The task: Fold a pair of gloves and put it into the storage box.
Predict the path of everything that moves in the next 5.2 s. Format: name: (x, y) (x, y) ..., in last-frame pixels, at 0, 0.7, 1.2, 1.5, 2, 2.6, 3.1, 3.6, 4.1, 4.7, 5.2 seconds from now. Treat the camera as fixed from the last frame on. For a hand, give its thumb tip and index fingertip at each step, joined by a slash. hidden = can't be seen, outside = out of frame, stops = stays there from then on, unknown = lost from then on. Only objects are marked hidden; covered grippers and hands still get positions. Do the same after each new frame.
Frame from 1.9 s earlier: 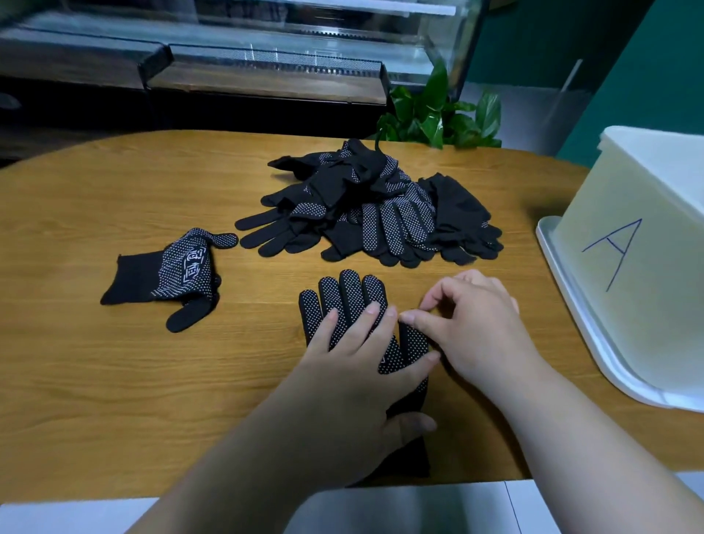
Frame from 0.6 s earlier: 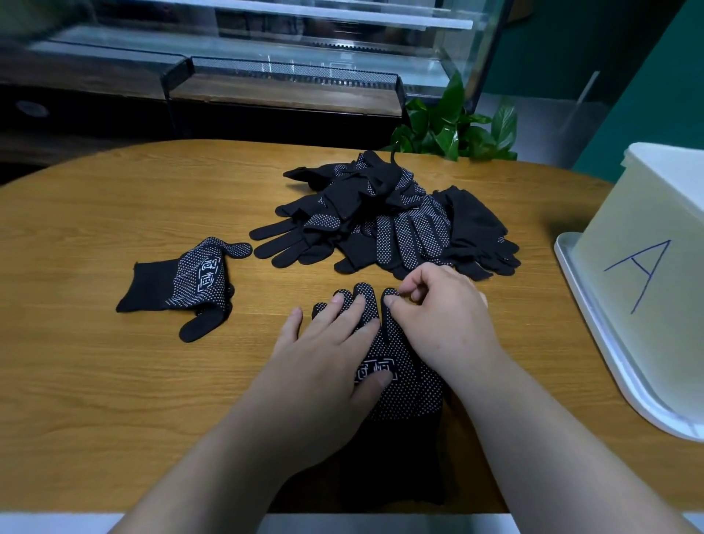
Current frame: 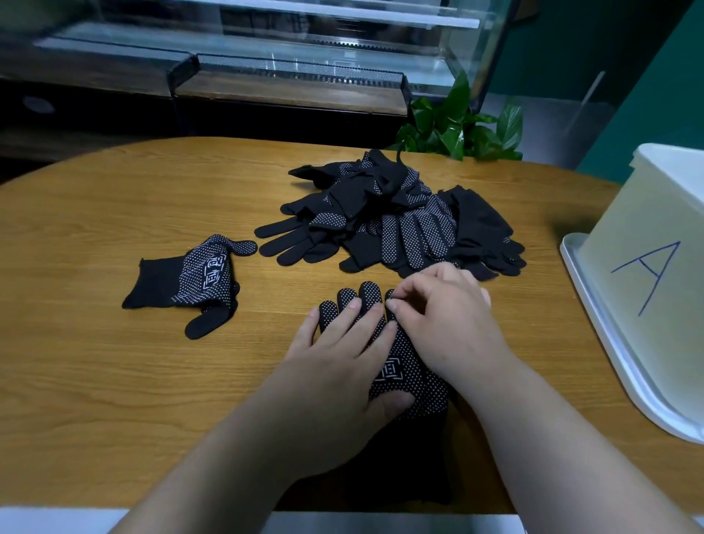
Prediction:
pair of black dotted gloves: (403, 380) (416, 381) (414, 373) (419, 386) (411, 367) (407, 374) (405, 392) (376, 390) (378, 390) (382, 383) (382, 383)
left hand: (415, 393)/(400, 309) (433, 396)/(404, 326) (444, 378)/(389, 327) (457, 401)/(397, 302) (446, 368)/(394, 299) (438, 377)/(385, 290) (408, 356)/(369, 283) (336, 325)/(356, 301) (301, 303)/(330, 296) (317, 296)/(324, 290) (355, 298)/(333, 290)
right hand: (390, 295)/(394, 297) (451, 324)/(457, 335) (426, 342)/(444, 343) (427, 347)/(446, 354) (432, 325)/(454, 327) (426, 350)/(448, 361) (414, 360)/(432, 364) (395, 379)/(381, 371) (389, 372)/(377, 370) (387, 289)/(402, 293) (367, 304)/(377, 288)

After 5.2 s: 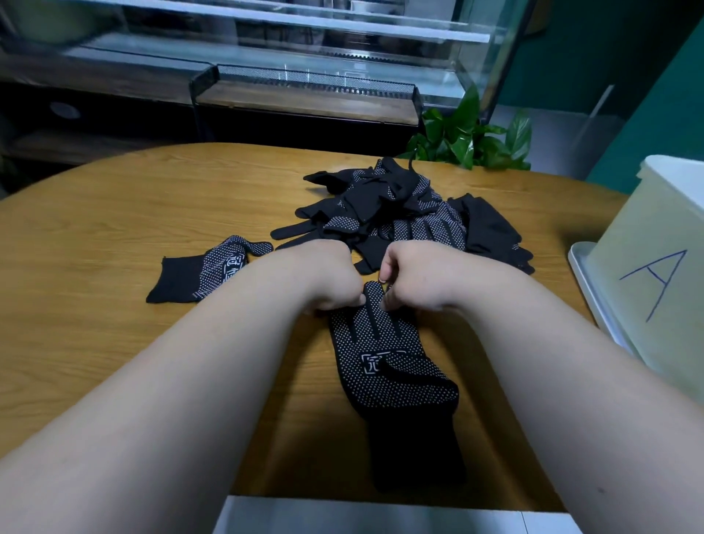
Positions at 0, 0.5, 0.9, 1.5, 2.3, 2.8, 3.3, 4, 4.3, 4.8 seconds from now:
pair of black dotted gloves: (392, 382) (393, 382) (392, 380) (398, 389) (412, 401) (417, 411) (406, 408) (411, 414) (407, 413) (405, 415)
left hand: (367, 298)/(346, 291) (365, 304)/(347, 293) (354, 315)/(354, 298) (371, 315)/(369, 305) (393, 404)/(401, 402) (388, 423)/(403, 426) (378, 409)/(385, 393) (401, 447)/(405, 379) (358, 379)/(362, 355) (384, 400)/(361, 367)
right hand: (378, 305)/(388, 290) (367, 310)/(379, 294) (374, 309)/(372, 280) (396, 325)/(404, 314) (442, 402)/(419, 389) (448, 441)/(426, 424) (442, 439)/(421, 435) (437, 430)/(434, 444) (472, 349)/(459, 335) (419, 383)/(411, 339)

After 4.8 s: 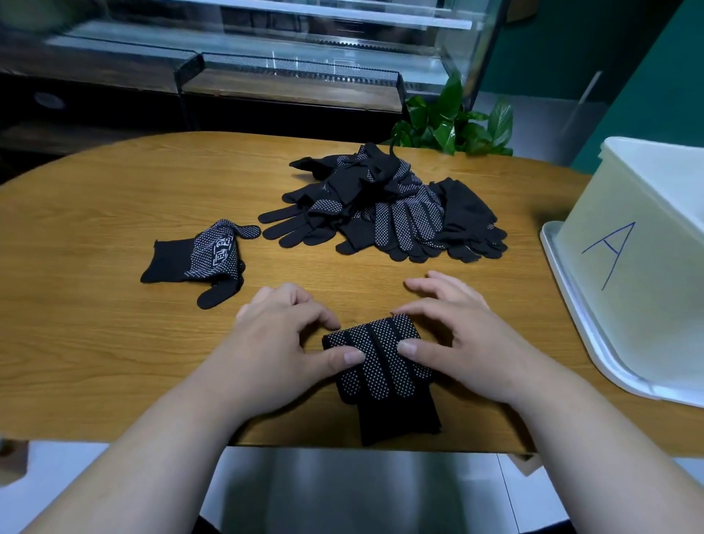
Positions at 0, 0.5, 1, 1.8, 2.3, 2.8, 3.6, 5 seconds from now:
pair of black dotted gloves: (382, 374) (384, 375) (387, 364) (391, 379) (391, 379) (382, 353) (396, 357) (413, 403)
left hand: (360, 357)/(343, 334) (374, 364)/(345, 333) (376, 352)/(358, 323) (363, 409)/(377, 368) (369, 407)/(372, 381) (357, 371)/(361, 353) (374, 350)/(388, 341) (380, 391)/(389, 349)
right hand: (393, 345)/(389, 310) (390, 365)/(415, 335) (399, 366)/(403, 340) (431, 377)/(403, 354) (425, 377)/(403, 362) (404, 374)/(402, 355) (414, 358)/(395, 333) (435, 365)/(437, 367)

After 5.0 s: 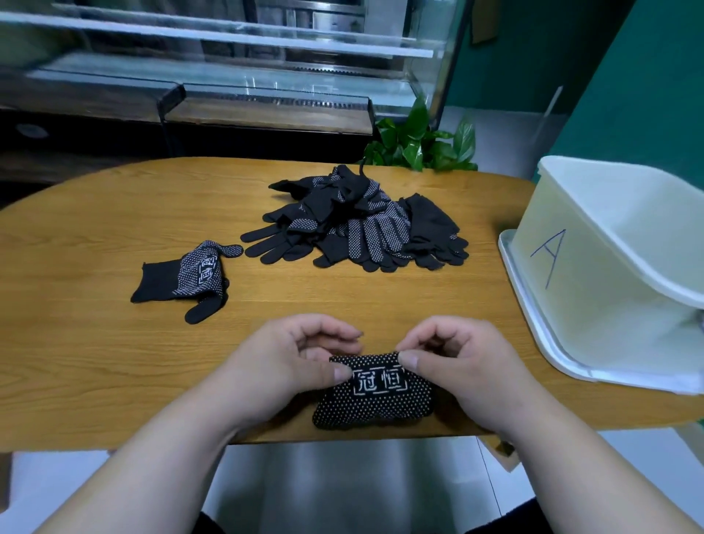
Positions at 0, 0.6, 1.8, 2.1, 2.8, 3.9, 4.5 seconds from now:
pair of black dotted gloves: (374, 390) (564, 372) (622, 288) (600, 310) (597, 307) (673, 285) (673, 285)
left hand: (350, 385)/(357, 349) (507, 322)/(521, 321) (603, 248)/(620, 247) (585, 289)/(586, 281) (585, 271)/(596, 266) (649, 207)/(630, 213) (394, 267)/(388, 267)
right hand: (399, 360)/(399, 361) (614, 320)/(626, 322) (665, 262)/(647, 273) (623, 279)/(621, 283) (620, 279)/(610, 289) outside/(702, 168) (446, 237)/(452, 254)

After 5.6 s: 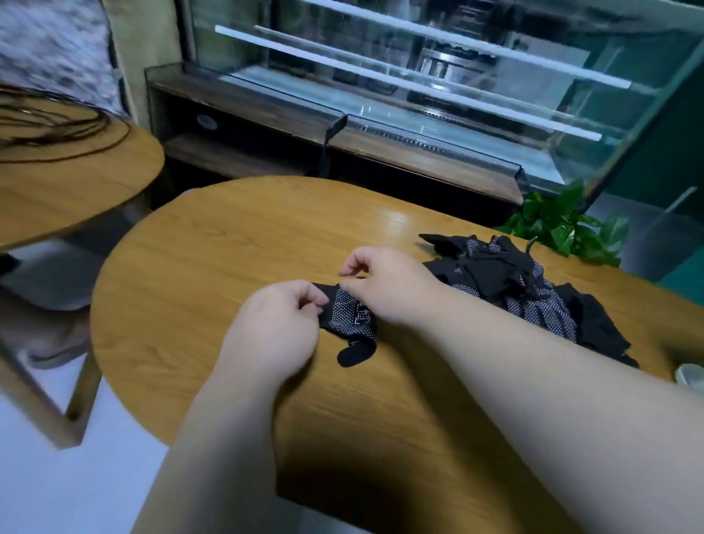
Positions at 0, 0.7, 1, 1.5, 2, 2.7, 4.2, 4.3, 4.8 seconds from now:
black dotted glove: (347, 314) (422, 351) (500, 367) (504, 374) (517, 452) (537, 461) (556, 473) stops
black dotted glove: (489, 270) (489, 270) (489, 270) (489, 270) (489, 270) (489, 270) (493, 334) (469, 343) (468, 356)
left hand: (311, 301)/(324, 307) (374, 287)/(388, 299) (443, 329)/(448, 346) (469, 351)/(476, 371) (539, 456)/(541, 424) (561, 477)/(552, 419) (484, 315)/(516, 331) (467, 304)/(496, 304) (475, 294)/(484, 319)
right hand: (343, 281)/(341, 275) (430, 337)/(417, 313) (540, 333)/(535, 333) (546, 409)/(533, 391) (565, 453)/(554, 436) (598, 427)/(593, 421) (551, 309)/(571, 307) (557, 322)/(577, 302) (527, 353)/(536, 338)

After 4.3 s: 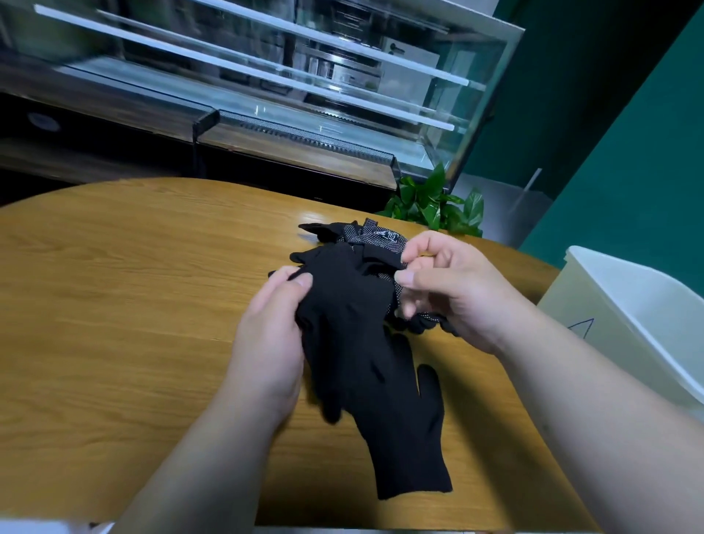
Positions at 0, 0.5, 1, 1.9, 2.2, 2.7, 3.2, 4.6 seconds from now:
black dotted glove: (400, 413) (400, 413) (400, 413) (400, 413) (400, 413) (400, 413) (400, 413) (453, 459)
black dotted glove: (343, 319) (345, 332) (356, 319) (414, 277) (389, 377) (389, 393) (391, 406) (407, 395)
left hand: (312, 281)/(333, 275) (315, 269)/(326, 292) (334, 294)/(335, 308) (325, 291)/(340, 290) (354, 309)/(367, 307) (380, 359)/(385, 360) (359, 429)/(398, 435) (444, 431)/(436, 410)
right hand: (390, 284)/(404, 263) (374, 316)/(379, 301) (388, 303)/(383, 283) (426, 233)/(434, 230) (405, 416)/(406, 410) (419, 458)/(418, 452) (423, 489)/(416, 484) (450, 430)/(449, 423)

